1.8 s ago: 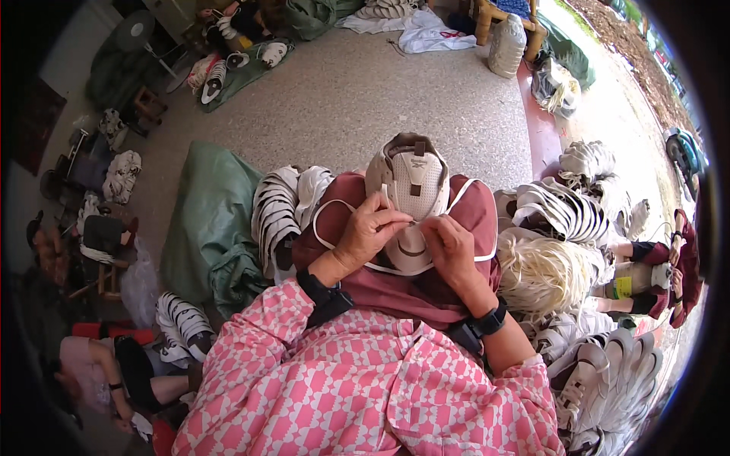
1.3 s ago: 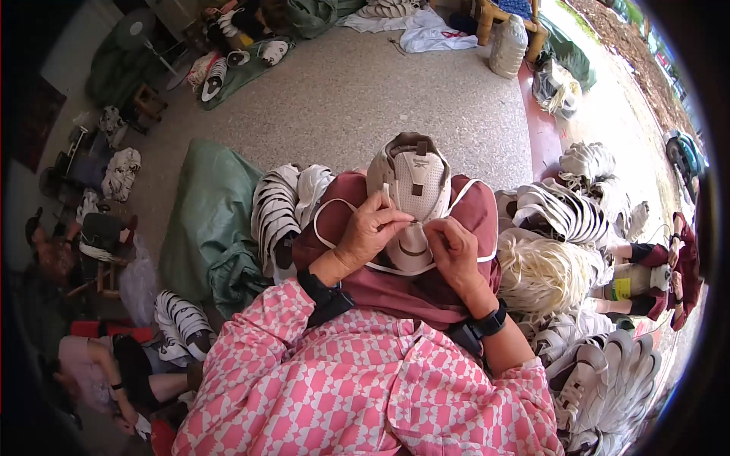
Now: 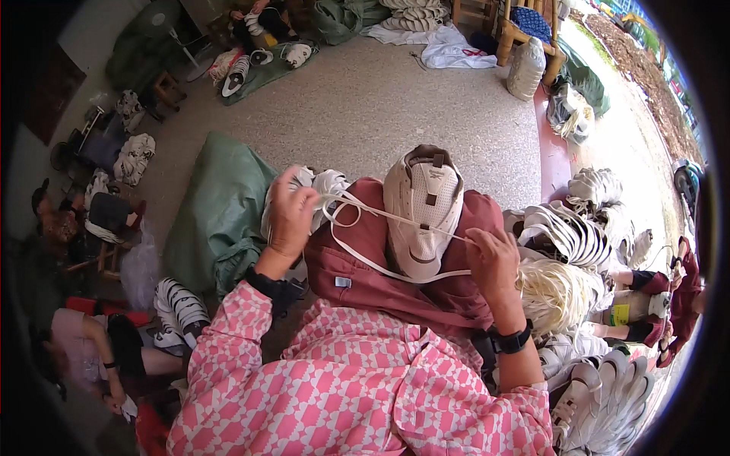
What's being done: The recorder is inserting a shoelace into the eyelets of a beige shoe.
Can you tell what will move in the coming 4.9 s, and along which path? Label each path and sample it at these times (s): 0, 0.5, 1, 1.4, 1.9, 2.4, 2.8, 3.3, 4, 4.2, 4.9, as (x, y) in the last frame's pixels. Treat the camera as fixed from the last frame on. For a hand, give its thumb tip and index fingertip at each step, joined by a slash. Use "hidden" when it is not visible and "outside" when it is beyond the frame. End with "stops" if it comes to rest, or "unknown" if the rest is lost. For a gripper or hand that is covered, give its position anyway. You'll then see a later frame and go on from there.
left hand: (314, 198)/(310, 194) (242, 184)/(251, 178) (193, 217)/(194, 213) (156, 228)/(156, 224) (391, 216)/(393, 216) (404, 225)/(395, 225) (406, 224)/(399, 224) (408, 217)/(402, 216) (398, 227)/(406, 206) (399, 227)/(403, 207) (410, 223)/(409, 208)
right hand: (472, 242)/(470, 236) (565, 274)/(559, 261) (649, 302)/(651, 290) (624, 292)/(623, 281) (458, 235)/(455, 233) (444, 241)/(443, 248) (448, 233)/(444, 244) (442, 235)/(438, 246) (422, 220)/(416, 216) stops

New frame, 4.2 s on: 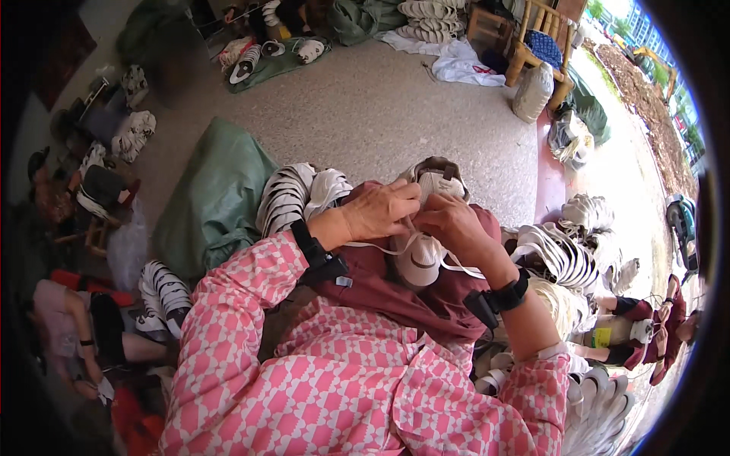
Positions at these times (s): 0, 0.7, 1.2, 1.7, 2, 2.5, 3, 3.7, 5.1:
off-white flat shoelace: (409, 237) (410, 242) (432, 242) (436, 246) (434, 250) (436, 246) (413, 226) (421, 215) (428, 230)
left hand: (402, 233)/(409, 214) (414, 230)/(414, 215) (430, 232)/(431, 223) (436, 236)/(437, 234) (434, 234)/(438, 229) (433, 234)/(436, 227) (432, 200)/(437, 207) (415, 193)/(416, 199) (425, 211)/(426, 212)
right hand: (425, 230)/(421, 227) (422, 227)/(419, 223) (468, 248)/(466, 228) (448, 249)/(448, 228) (448, 246)/(443, 224) (446, 240)/(446, 227) (426, 228)/(429, 220) (436, 200)/(431, 198) (441, 204)/(436, 202)

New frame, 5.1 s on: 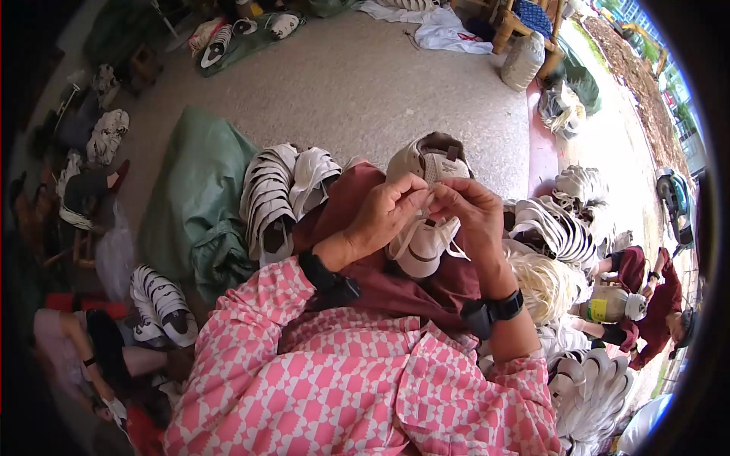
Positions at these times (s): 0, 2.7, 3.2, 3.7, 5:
beige shoe: (427, 205) (426, 204) (425, 203) (436, 221) (423, 203)
off-white flat shoelace: (429, 217) (533, 147) (516, 184) (496, 221) (443, 228)
left hand: (425, 196)/(425, 197) (463, 170)/(465, 166) (429, 254)/(447, 227) (447, 332)/(431, 347) (438, 218)/(443, 212)

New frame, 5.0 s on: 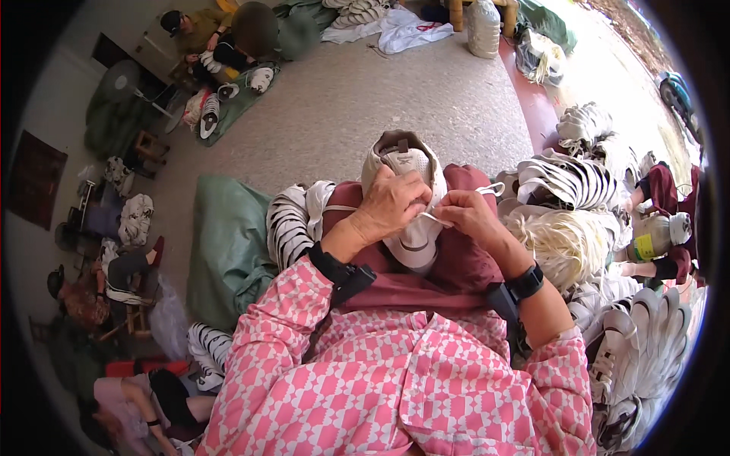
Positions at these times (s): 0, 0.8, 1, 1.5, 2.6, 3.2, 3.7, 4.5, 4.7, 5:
off-white flat shoelace: (431, 217) (436, 222) (436, 221) (390, 213) (412, 209) (402, 206) (409, 211) (396, 156) (378, 189) (380, 184)
left hand: (423, 208)/(424, 202) (430, 206)/(433, 197) (434, 206)/(435, 199) (439, 208)/(436, 201) (400, 236)/(396, 225) (372, 184)/(374, 172) (422, 226)/(390, 146) (416, 233)/(388, 178) (388, 224)/(390, 227) (368, 199)/(371, 207)
right hand: (438, 212)/(437, 215) (446, 213)/(446, 194) (441, 213)/(449, 199) (449, 207)/(452, 195) (436, 189)/(430, 177) (422, 197)/(418, 193) (415, 207)/(421, 198) (415, 141)/(417, 144) (416, 142)/(416, 142) (404, 142)/(406, 141)

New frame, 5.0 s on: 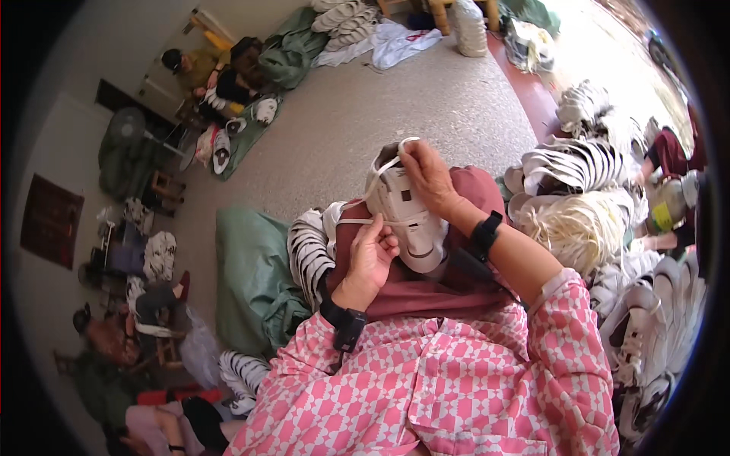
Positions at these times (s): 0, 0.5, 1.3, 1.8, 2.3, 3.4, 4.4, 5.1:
off-white flat shoelace: (386, 199) (375, 213) (404, 224) (417, 219) (420, 222) (388, 243) (408, 232) (405, 231)
left hand: (376, 216)/(380, 223) (278, 226)/(299, 242) (201, 274)/(206, 265) (376, 222)/(379, 225) (390, 225)/(390, 227) (400, 229)/(401, 202) (396, 229)/(395, 216) (395, 228)/(390, 229)
right hand: (402, 155)/(404, 153) (395, 161)/(398, 158) (621, 206)/(617, 202) (405, 366)/(367, 342) outside/(319, 453) (417, 216)/(408, 214) stops

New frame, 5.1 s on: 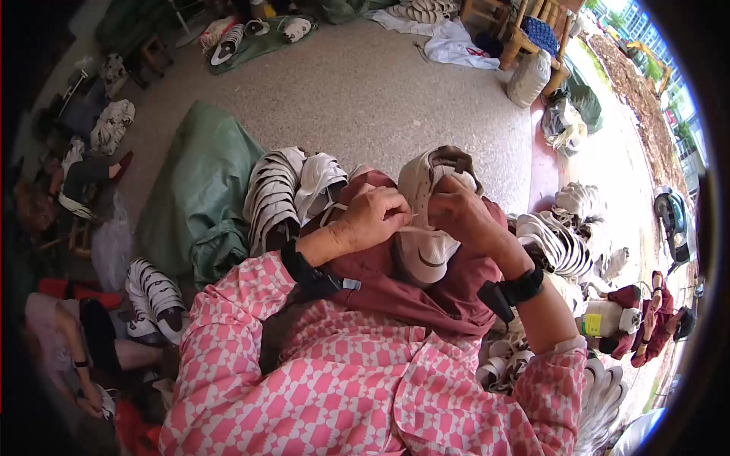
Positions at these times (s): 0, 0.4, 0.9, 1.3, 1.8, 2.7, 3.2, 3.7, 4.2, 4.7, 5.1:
off-white flat shoelace: (417, 227) (422, 230) (424, 230) (422, 230) (417, 233) (461, 211) (473, 212) (471, 224) (477, 222) (443, 215) (441, 217)
left hand: (409, 220)/(403, 217) (411, 221)/(406, 218) (412, 218)/(408, 215) (417, 215)/(432, 189) (412, 216)/(420, 197) (427, 224)/(415, 216) (410, 223)/(410, 216) (438, 246)/(455, 235) (475, 289)/(492, 285) (264, 150)/(271, 139) (394, 192)/(398, 184)
right hand: (436, 220)/(434, 218) (436, 219)/(432, 216) (434, 219)/(432, 211) (430, 219)/(430, 214) (428, 221)/(425, 214) (521, 155)/(507, 156) (598, 197)/(596, 201) (624, 235)/(624, 227) (634, 252)/(633, 237) (611, 228)/(608, 219) (484, 219)/(478, 217)

